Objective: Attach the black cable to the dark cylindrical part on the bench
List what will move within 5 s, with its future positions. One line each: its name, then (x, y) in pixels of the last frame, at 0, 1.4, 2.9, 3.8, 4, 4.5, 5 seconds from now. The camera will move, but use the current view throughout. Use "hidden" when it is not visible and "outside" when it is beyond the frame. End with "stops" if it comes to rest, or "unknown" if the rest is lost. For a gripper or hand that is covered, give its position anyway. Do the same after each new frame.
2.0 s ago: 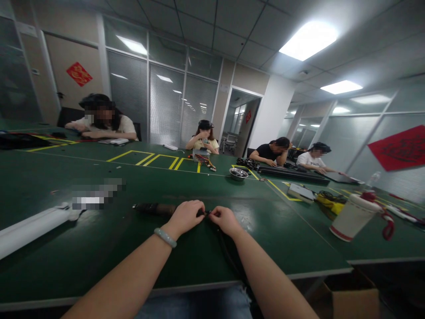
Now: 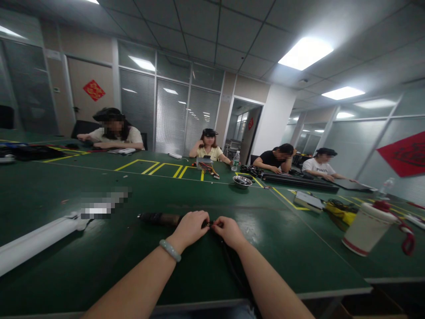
black cable: (232, 264) (232, 264) (233, 267) (233, 266) (232, 266) (235, 268) (238, 273)

